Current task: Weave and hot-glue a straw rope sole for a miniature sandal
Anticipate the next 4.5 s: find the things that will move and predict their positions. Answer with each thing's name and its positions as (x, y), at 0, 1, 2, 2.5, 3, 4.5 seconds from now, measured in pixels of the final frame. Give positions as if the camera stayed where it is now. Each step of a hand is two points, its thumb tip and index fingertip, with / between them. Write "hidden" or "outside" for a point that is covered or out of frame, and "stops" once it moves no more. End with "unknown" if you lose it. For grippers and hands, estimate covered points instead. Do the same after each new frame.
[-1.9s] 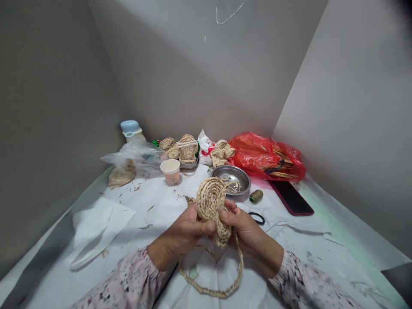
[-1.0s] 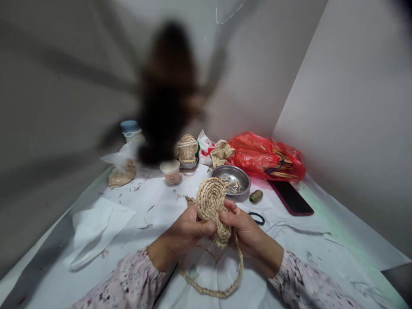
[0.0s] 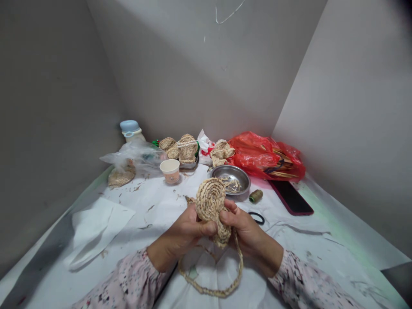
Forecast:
coiled straw rope sole: (212, 207) (218, 194) (215, 189) (214, 191) (215, 192) (214, 194)
left hand: (219, 227)/(232, 204) (208, 195)/(218, 192) (214, 196)/(216, 201) (211, 198)/(209, 207) (212, 198)/(209, 210) (215, 199)/(214, 203)
right hand: (221, 216)/(210, 208) (224, 199)/(218, 200) (225, 194)/(222, 187) (228, 198)/(223, 193) (230, 199)/(224, 192) (226, 201)/(222, 198)

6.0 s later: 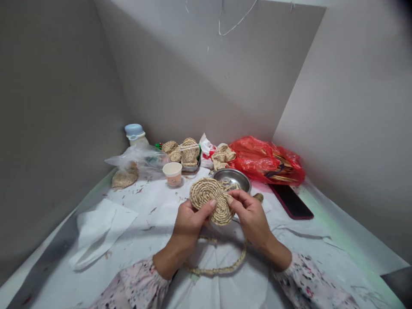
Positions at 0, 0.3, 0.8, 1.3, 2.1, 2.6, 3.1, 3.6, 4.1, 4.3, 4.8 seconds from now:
coiled straw rope sole: (211, 200) (208, 195) (223, 232) (221, 224) (223, 222) (220, 221) (217, 220) (213, 216) (211, 214) (208, 211) (207, 211)
left hand: (217, 202)/(215, 203) (209, 196)/(208, 195) (227, 212)/(226, 208) (218, 203)/(222, 202) (221, 207)/(226, 205) (219, 203)/(222, 201) (216, 199)/(217, 198) (210, 194)/(210, 193) (207, 192)/(207, 191) (202, 190)/(203, 190) (201, 189)/(201, 189)
right hand: (227, 198)/(226, 200) (226, 197)/(225, 192) (231, 213)/(221, 212) (230, 202)/(224, 197) (239, 197)/(230, 198) (237, 200)/(228, 198) (237, 200)/(226, 197) (235, 201)/(225, 192) (234, 199)/(227, 191) (232, 201)/(225, 192) (226, 206)/(221, 200)

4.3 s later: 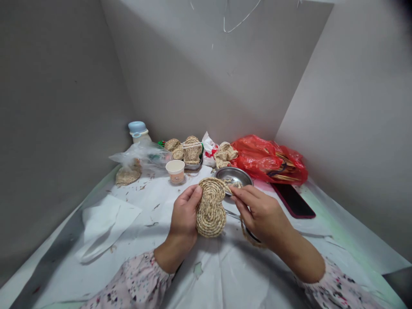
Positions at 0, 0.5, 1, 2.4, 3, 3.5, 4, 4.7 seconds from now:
coiled straw rope sole: (211, 208) (210, 207) (208, 206) (214, 202) (216, 198) (208, 200) (212, 205) (212, 205)
left hand: (205, 186)/(206, 187) (204, 186)/(204, 186) (202, 187)/(202, 188) (212, 209)/(211, 183) (224, 198)/(224, 192) (218, 196)/(217, 194) (221, 199)/(220, 196) (222, 199)/(221, 196)
right hand: (235, 198)/(227, 189) (229, 203)/(224, 197) (227, 208)/(220, 199) (225, 203)/(222, 195) (230, 198)/(223, 189) (228, 204)/(221, 193) (231, 203)/(223, 202) (226, 203)/(221, 203)

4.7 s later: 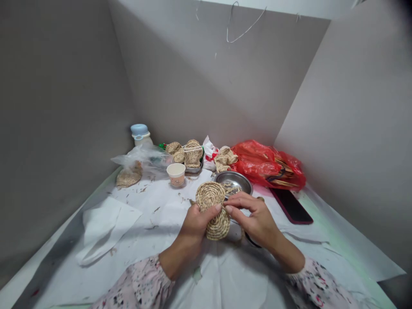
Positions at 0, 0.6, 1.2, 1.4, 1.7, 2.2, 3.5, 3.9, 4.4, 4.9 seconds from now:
coiled straw rope sole: (214, 210) (217, 212) (223, 217) (227, 226) (230, 224) (232, 222) hidden (178, 174) stops
left hand: (224, 205)/(222, 201) (216, 201)/(220, 206) (219, 197)/(220, 193) (227, 209)/(229, 207) (228, 213)/(229, 210) (226, 210)/(224, 206) unknown
right hand: (227, 209)/(222, 209) (226, 209)/(229, 207) (229, 217)/(229, 205) (234, 226)/(229, 214) (238, 224)/(231, 214) (242, 198)/(239, 196) (205, 242)/(205, 238) (204, 244)/(210, 237) (203, 240)/(215, 241) (210, 237)/(216, 238)

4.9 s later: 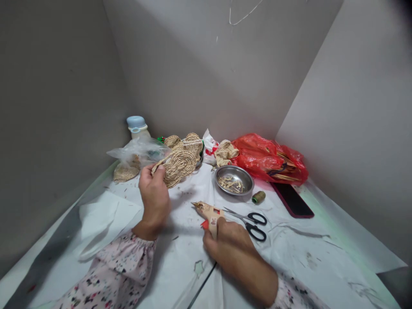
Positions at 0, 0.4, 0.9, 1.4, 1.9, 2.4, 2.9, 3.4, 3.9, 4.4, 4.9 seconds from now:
coiled straw rope sole: (178, 165) (180, 169) (197, 182) (202, 192) stops
beige hot glue gun: (212, 216) (219, 201) (235, 200) (235, 203) (232, 205) stops
left hand: (164, 166)/(161, 165) (168, 167)/(166, 166) (187, 174)/(187, 171) (194, 182)/(192, 183) (196, 186)/(194, 186) (197, 187)/(195, 187) (196, 186)/(195, 186) stops
right hand: (211, 232)/(217, 232) (218, 218)/(218, 225) (222, 215)/(219, 210) (222, 217)/(215, 215) (220, 214)/(214, 218) (218, 216)/(214, 220) (218, 215)/(215, 224) (219, 216)/(217, 223) (217, 217)/(217, 229) (218, 216)/(217, 228) (218, 215)/(218, 231)

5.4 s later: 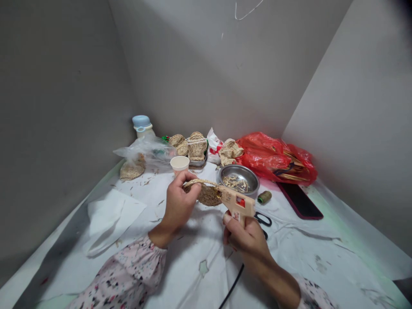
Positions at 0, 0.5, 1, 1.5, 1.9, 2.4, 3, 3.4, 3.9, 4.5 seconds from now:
coiled straw rope sole: (207, 192) (207, 192) (206, 192) (208, 194) (209, 196) (210, 196) (208, 195) (207, 192) (206, 192) (196, 179)
left hand: (199, 185)/(197, 185) (198, 185)/(197, 184) (198, 185)/(197, 184) (199, 186)/(198, 185) (201, 187)/(200, 187) (201, 184)/(199, 186) (199, 183)/(197, 184) (197, 181)/(195, 183) (197, 181)/(195, 183) (180, 169)/(178, 168)
right hand: (224, 214)/(224, 229) (224, 215)/(224, 230) (225, 216)/(226, 234) (224, 216)/(225, 233) (222, 218)/(222, 239) (222, 217)/(222, 234) (224, 216)/(223, 237) (224, 216)/(226, 234) (226, 214)/(225, 228) (229, 204)/(216, 217)

